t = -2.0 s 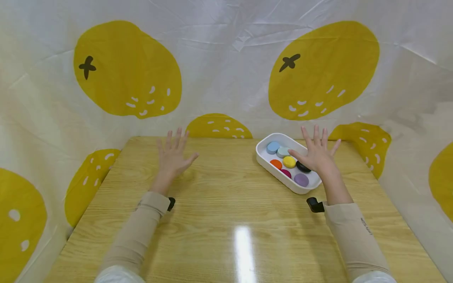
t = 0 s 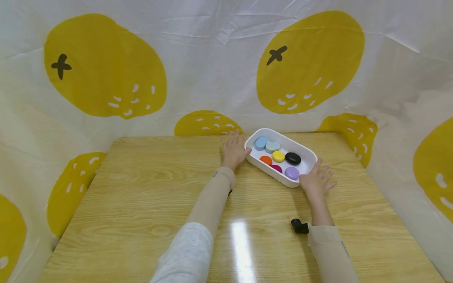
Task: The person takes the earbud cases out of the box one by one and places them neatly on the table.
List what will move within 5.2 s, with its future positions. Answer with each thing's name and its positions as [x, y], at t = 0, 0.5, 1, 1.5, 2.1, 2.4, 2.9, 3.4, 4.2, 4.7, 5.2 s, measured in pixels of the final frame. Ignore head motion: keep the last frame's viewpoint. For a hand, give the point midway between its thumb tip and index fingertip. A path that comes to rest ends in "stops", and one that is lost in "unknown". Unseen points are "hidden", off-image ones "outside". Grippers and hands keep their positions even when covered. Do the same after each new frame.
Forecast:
white plastic box: [281, 159] [274, 161] [267, 164] [251, 173] [236, 183] [231, 188] [226, 194] [223, 200] stops
left hand: [247, 140] [245, 147] [237, 155] [218, 170] [201, 183] [195, 189] [189, 197] [186, 202] [183, 196] [183, 194] unknown
right hand: [315, 169] [310, 167] [302, 166] [286, 169] [272, 176] [268, 181] [264, 188] [262, 193] [261, 193] [260, 189] [235, 184]

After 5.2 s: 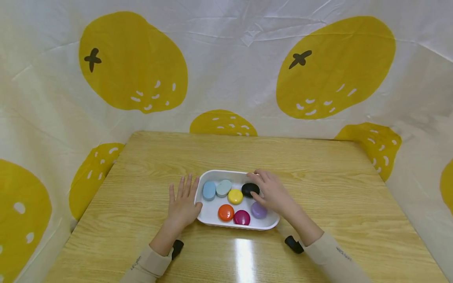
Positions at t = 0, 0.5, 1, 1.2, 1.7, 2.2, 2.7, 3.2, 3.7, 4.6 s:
black earbud case: [250, 189] [249, 189] [249, 190] [249, 190] [249, 190] [267, 172] [287, 174] [289, 178] stops
right hand: [249, 185] [243, 192] [244, 194] [243, 196] [244, 196] [261, 177] [282, 177] [284, 181] [284, 179] [256, 206]

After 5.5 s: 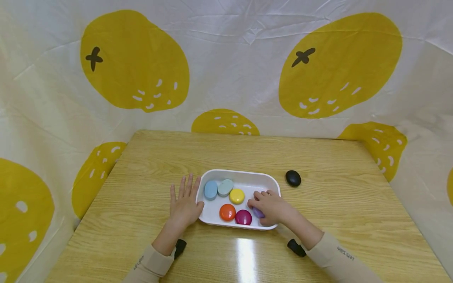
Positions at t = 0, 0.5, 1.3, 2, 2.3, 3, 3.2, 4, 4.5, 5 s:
lavender earbud case: [259, 211] [266, 187] [309, 176] [309, 179] stops
magenta earbud case: [243, 217] [243, 217] [243, 217] [243, 217] [243, 217] [243, 217] [243, 217] [244, 219] [245, 212] [285, 179]
right hand: [255, 217] [261, 191] [306, 176] [305, 180] [306, 175] [253, 201] [247, 213] [239, 226] [242, 218] [282, 182]

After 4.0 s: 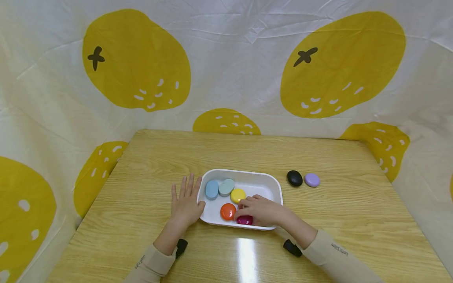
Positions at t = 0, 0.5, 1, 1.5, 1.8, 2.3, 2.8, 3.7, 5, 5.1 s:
magenta earbud case: [245, 219] [247, 212] [287, 179] [326, 175] [331, 179] stops
yellow earbud case: [238, 196] [238, 196] [238, 196] [238, 196] [238, 196] [238, 196] [238, 196] [237, 197] [239, 194] [246, 187]
right hand: [240, 225] [243, 218] [283, 182] [323, 176] [329, 179] [327, 182] [319, 170] [236, 199] [236, 198] [242, 193]

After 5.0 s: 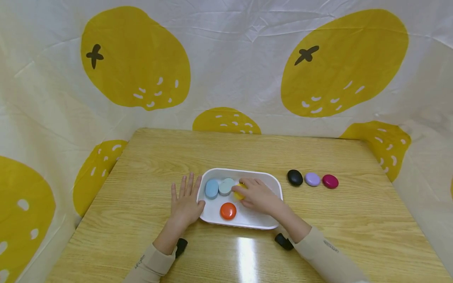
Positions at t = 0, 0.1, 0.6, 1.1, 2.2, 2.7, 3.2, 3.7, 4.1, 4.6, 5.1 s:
yellow earbud case: [239, 193] [246, 187] [293, 166] [341, 167] hidden [351, 182] stops
orange earbud case: [228, 211] [228, 211] [228, 211] [228, 211] [228, 211] [228, 211] [228, 211] [228, 212] [235, 202] [286, 181] [299, 193]
right hand: [236, 198] [241, 193] [289, 167] [339, 166] unknown

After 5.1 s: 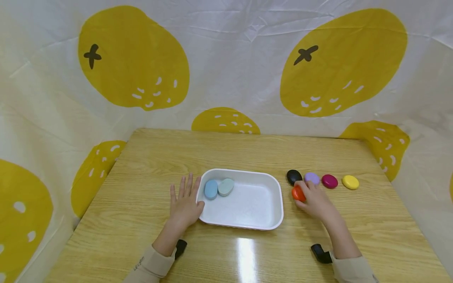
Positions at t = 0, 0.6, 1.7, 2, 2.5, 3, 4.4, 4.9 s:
pale mint earbud case: [226, 186] [226, 186] [226, 186] [226, 186] [224, 190] [224, 190] [313, 182] [319, 196]
right hand: [296, 193] [295, 197] [231, 183] [224, 189] [221, 193] [221, 193] [311, 185] [317, 199]

